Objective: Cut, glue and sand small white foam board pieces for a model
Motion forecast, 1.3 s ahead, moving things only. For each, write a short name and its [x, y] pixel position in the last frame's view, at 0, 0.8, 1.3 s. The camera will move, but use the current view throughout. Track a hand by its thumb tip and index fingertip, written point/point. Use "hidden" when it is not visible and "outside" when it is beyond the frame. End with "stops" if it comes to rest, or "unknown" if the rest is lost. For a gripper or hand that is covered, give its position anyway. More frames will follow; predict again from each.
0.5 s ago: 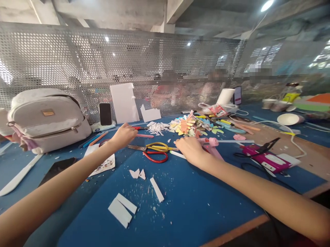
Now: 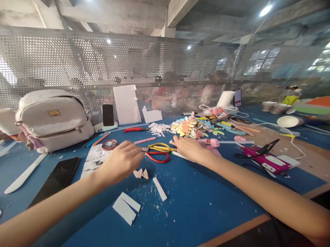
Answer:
left hand: [141, 157]/[141, 159] [157, 198]/[165, 204] [183, 243]/outside
right hand: [173, 149]/[174, 143] [160, 145]/[160, 152] [164, 146]/[163, 154]

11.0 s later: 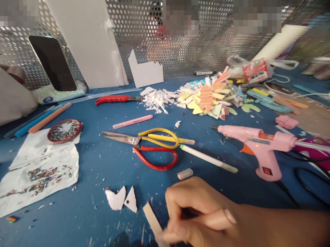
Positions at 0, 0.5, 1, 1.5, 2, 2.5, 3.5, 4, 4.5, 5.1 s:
peach marker pen: [201, 223] [206, 222] [213, 229] [235, 216] [243, 225] [219, 229] outside outside outside outside
narrow foam board strip: [155, 225] [155, 225] [155, 225] [154, 224] [152, 226] [152, 239] [154, 239] stops
right hand: [171, 225]/[185, 239] [190, 215]/[184, 223] [192, 208]/[186, 215] [226, 189]/[206, 196] [241, 199]/[203, 197] [197, 214]/[179, 204] outside outside outside [187, 223]/[209, 246]

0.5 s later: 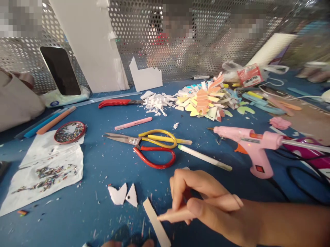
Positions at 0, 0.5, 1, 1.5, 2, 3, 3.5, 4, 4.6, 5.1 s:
peach marker pen: [199, 210] [204, 214] [223, 203] [229, 210] [209, 214] outside outside outside [204, 235] [207, 230]
narrow foam board strip: [157, 223] [157, 223] [154, 220] [152, 221] [152, 233] stops
right hand: [183, 202]/[180, 214] [185, 195]/[181, 205] [214, 178]/[199, 187] [224, 185]/[196, 187] [190, 200]/[175, 195] [182, 237]/outside [181, 246]/outside outside [183, 213]/[202, 232] [184, 213]/[204, 232]

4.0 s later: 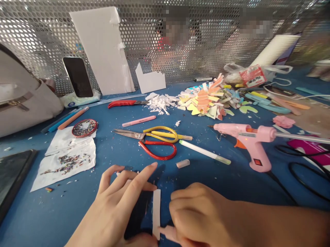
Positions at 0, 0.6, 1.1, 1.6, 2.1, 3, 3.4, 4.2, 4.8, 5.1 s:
peach marker pen: [178, 236] [198, 207] [201, 203] [199, 211] [200, 214] [206, 185] [207, 186] [193, 224] [200, 238] [205, 244]
narrow foam board strip: [156, 214] [157, 214] [156, 214] [156, 214] [157, 214] [158, 219] [158, 219] [161, 244] stops
left hand: [149, 226]/[156, 167] [150, 227]/[157, 167] [151, 227]/[157, 169] [151, 227]/[156, 169] [149, 226]/[157, 169] [135, 223]/[164, 182] [157, 246]/[151, 207] [139, 215]/[148, 217] [146, 219]/[149, 221] [145, 221]/[149, 220]
right hand: [176, 226]/outside [181, 192]/[196, 205] [182, 191]/[198, 204] [180, 196]/[198, 208] [179, 197]/[198, 209] [189, 167]/[194, 186] [191, 168]/[185, 182] [168, 223]/[179, 229] [168, 239]/[187, 242] [174, 233]/[195, 244]

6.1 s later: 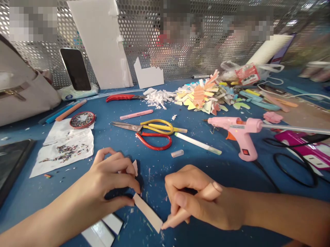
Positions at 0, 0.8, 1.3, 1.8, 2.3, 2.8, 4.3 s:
peach marker pen: [191, 207] [179, 201] [182, 206] [187, 207] [188, 210] [186, 205] [191, 199]
narrow foam board strip: [148, 213] [149, 217] [151, 221] [151, 220] [151, 220] [151, 220] [152, 217]
left hand: [133, 195]/[140, 195] [136, 196]/[140, 198] [141, 198]/[143, 201] [140, 198]/[143, 201] [141, 198]/[144, 200] [140, 199]/[143, 201] [153, 237]/[143, 191]
right hand: [169, 196]/[186, 213] [163, 215]/[173, 213] [164, 224]/[170, 220] [164, 225]/[173, 224] [163, 207]/[180, 217] [165, 199]/[188, 217] [169, 188]/[182, 212]

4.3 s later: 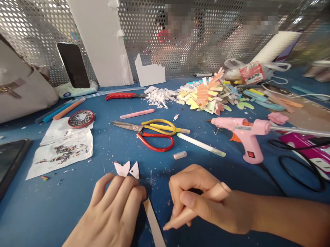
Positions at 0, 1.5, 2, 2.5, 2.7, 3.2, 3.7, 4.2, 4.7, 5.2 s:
peach marker pen: [197, 208] [198, 225] [199, 222] [199, 208] [198, 195] [204, 228] [208, 225] [204, 218] [204, 186] [205, 173]
narrow foam board strip: [154, 224] [155, 220] [155, 219] [155, 220] [156, 219] [155, 219] [156, 219] [156, 219] [156, 218] [159, 205]
left hand: [156, 246]/[145, 196] [148, 241]/[155, 191] [147, 239]/[154, 190] [148, 238]/[156, 192] [146, 242]/[157, 192] [148, 236]/[156, 191] [147, 235]/[155, 189] [146, 240]/[155, 191] [149, 229]/[157, 189] [148, 198]/[148, 168]
right hand: [174, 196]/[187, 220] [176, 227]/[181, 234] [177, 213]/[194, 221] [178, 195]/[193, 207] [178, 191]/[194, 204] [178, 206]/[197, 222] [177, 213]/[199, 232] [179, 203]/[201, 219] [187, 168]/[190, 188] [190, 153]/[184, 174]

